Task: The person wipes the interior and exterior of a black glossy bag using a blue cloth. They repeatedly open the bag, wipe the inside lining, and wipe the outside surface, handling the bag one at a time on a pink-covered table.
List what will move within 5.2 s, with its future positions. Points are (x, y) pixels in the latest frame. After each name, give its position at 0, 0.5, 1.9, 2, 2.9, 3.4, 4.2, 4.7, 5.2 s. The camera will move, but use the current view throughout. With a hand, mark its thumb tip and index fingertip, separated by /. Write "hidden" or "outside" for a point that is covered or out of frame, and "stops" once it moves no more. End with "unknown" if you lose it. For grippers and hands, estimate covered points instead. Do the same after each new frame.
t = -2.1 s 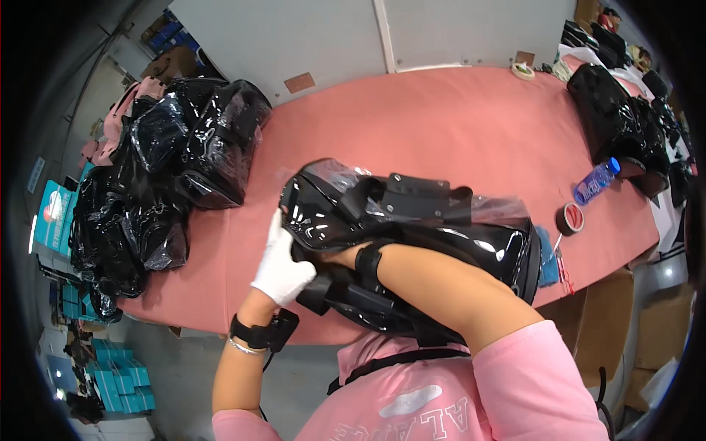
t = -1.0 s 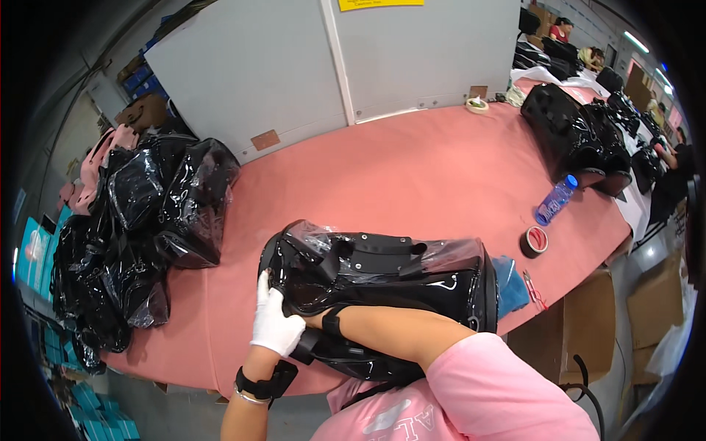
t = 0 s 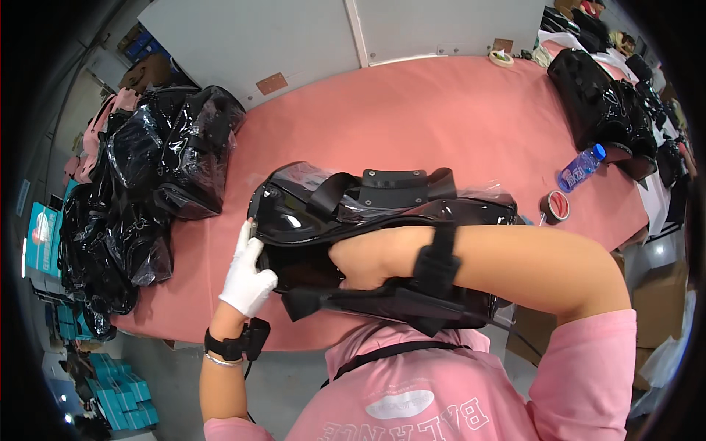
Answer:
black glossy duffel bag: (384, 229) (391, 245) (395, 243) (394, 241) (385, 245) (385, 244) (386, 245) (388, 244) (380, 237)
left hand: (267, 276)/(268, 230) (256, 260)/(243, 229) (253, 261)/(263, 229) (254, 260)/(265, 229) (262, 259)/(271, 234) (267, 261)/(279, 233) (264, 260)/(279, 227) (264, 258)/(275, 226) (253, 218)/(242, 201)
right hand: (349, 287)/(351, 269) (337, 304)/(317, 251) (340, 276)/(326, 222) (341, 272)/(328, 220) (314, 260)/(284, 237) (292, 249)/(291, 239) (283, 250)/(282, 233) (274, 252)/(284, 244) (339, 249)/(347, 236)

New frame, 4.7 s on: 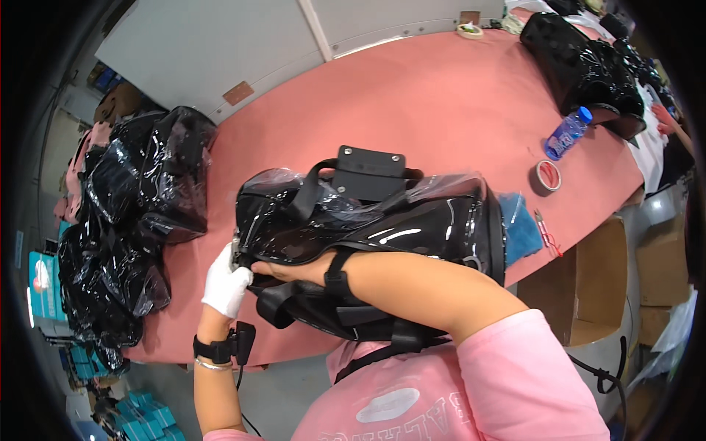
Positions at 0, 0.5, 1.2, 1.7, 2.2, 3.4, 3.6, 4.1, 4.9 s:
black glossy duffel bag: (370, 243) (357, 239) (384, 210) (384, 210) (404, 206) (414, 176) (409, 173) (368, 200) (349, 226)
blue cloth: (518, 228) (518, 228) (518, 228) (518, 228) (518, 228) (495, 242) (499, 246) (551, 140) (353, 261)
left hand: (246, 277)/(252, 242) (227, 239)/(215, 223) (303, 189)/(290, 171) (416, 222)/(389, 183) (449, 237)/(426, 198) (432, 204)/(405, 170) (404, 205)/(379, 166) (283, 221)/(280, 216) (304, 273)/(284, 232)
right hand: (254, 269)/(264, 258) (315, 260)/(323, 243) (521, 257)/(518, 252) (469, 283)/(468, 277) (490, 262)/(503, 268) (501, 231)/(513, 219) (503, 227)/(510, 221) (569, 141)/(573, 120) (368, 277)/(333, 245)

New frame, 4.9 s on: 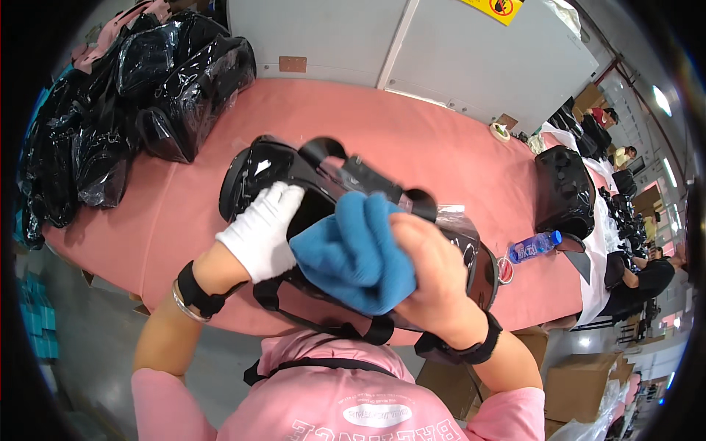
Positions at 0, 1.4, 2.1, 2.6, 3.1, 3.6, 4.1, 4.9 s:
black glossy duffel bag: (359, 226) (340, 234) (343, 232) (346, 238) (341, 240) (338, 241) (331, 236) (344, 238)
blue cloth: (355, 254) hidden hidden hidden (297, 307) (293, 304) (288, 302) (402, 327)
left hand: (295, 245)/(301, 200) (308, 305)/(306, 249) (308, 299)/(314, 245) (278, 283)/(297, 263) (274, 274)/(290, 255) (289, 296)/(306, 271) (269, 270)/(275, 248) (258, 248)/(286, 229)
right hand: (380, 267)/(386, 225) (287, 246)/(284, 228) (330, 269)/(323, 251) (321, 267)/(313, 250) (292, 264)/(285, 246) (356, 309)/(341, 295) (282, 277)/(276, 255) (400, 298)/(391, 294)

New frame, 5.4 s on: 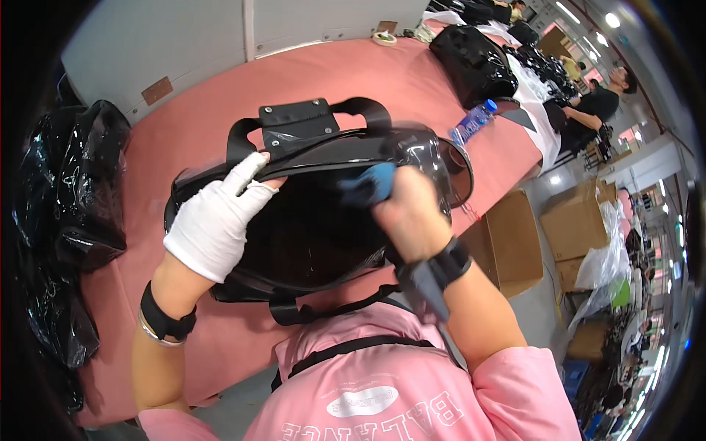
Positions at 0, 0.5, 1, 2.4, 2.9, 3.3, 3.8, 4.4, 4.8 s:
black glossy duffel bag: (314, 209) (332, 212) (321, 206) (315, 218) (318, 216) (314, 208) (316, 203) (322, 200) (339, 190)
blue cloth: (370, 185) (314, 209) (258, 236) hidden hidden hidden hidden (386, 167) (308, 198)
left hand: (249, 203)/(283, 180) (267, 220)/(321, 184) (242, 206)/(287, 169) (246, 242)/(295, 201) (245, 254)/(298, 205) (238, 214)/(284, 169) (256, 206)/(296, 163) (275, 192)/(318, 158) (257, 183)/(294, 128)
right hand: (381, 162)/(372, 155) (385, 150)/(387, 149) (255, 187)/(257, 175) (287, 152)/(276, 146) (241, 194)/(239, 187) (322, 132)/(328, 129) (225, 210)/(224, 199) (398, 148)/(385, 143) (311, 177)/(312, 158)

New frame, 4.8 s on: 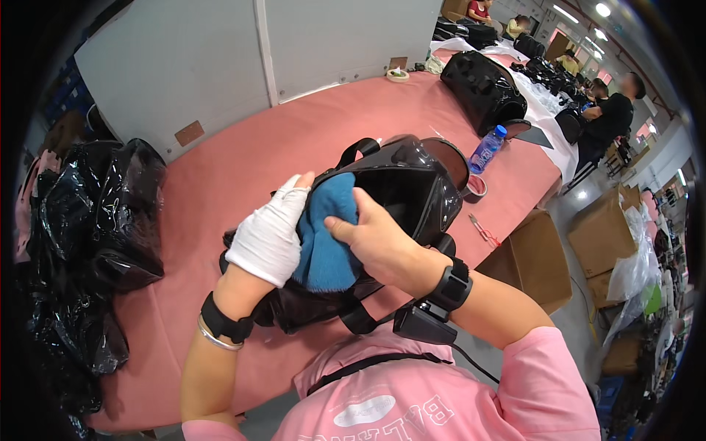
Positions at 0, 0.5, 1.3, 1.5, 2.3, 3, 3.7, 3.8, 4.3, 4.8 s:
black glossy duffel bag: (353, 226) (329, 235) (318, 205) (337, 171) (342, 165) (342, 188) (351, 184) stops
blue cloth: (328, 234) (290, 275) (477, 172) (462, 238) (493, 170) (382, 289) (439, 286) (444, 259) (379, 283) (410, 259)
left hand: (283, 222)/(310, 175) (288, 216)/(286, 211) (249, 148)/(257, 146) (286, 90)/(288, 92) (428, 275)/(432, 269) (435, 318)/(438, 307) (378, 289)/(378, 286) stops
right hand: (328, 216)/(330, 199) (284, 264)/(269, 257) (487, 169)/(468, 150) (466, 233)/(454, 227) (502, 180)/(485, 158) (394, 278)/(377, 275) (461, 276)/(446, 285) (463, 250)/(449, 257) (384, 269)/(369, 273) (417, 246)/(415, 245)

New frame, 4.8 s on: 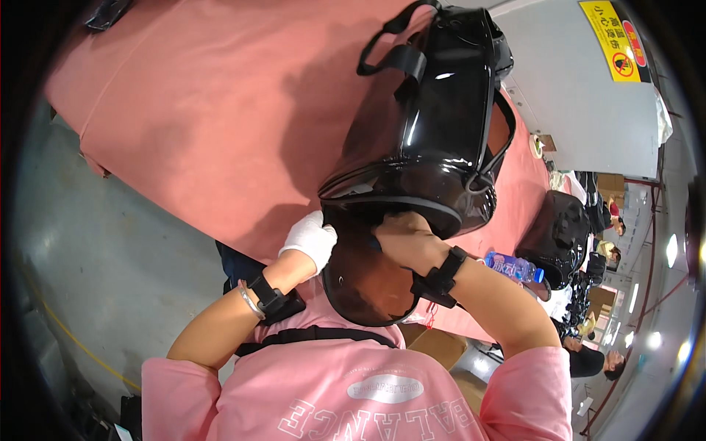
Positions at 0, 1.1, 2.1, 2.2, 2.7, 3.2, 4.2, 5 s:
black glossy duffel bag: (430, 132) (424, 149) (388, 138) (388, 137) (387, 137) (387, 136) (416, 143) (427, 132)
blue cloth: (376, 243) (419, 313) (415, 318) (414, 318) (414, 318) (415, 317) (464, 296) (331, 217)
left hand: (327, 227)/(327, 226) (330, 234)/(337, 218) (326, 229)/(350, 220) (327, 230)/(350, 221) (328, 220)/(345, 219) (334, 222)/(344, 218) (245, 253)/(242, 256) (328, 244)/(329, 225)
right hand: (396, 243)/(394, 240) (424, 324)/(427, 291) (420, 332)/(424, 308) (418, 335)/(423, 307) (417, 333)/(423, 307) (419, 330)/(424, 305) (477, 302)/(479, 273) (358, 230)/(347, 215)

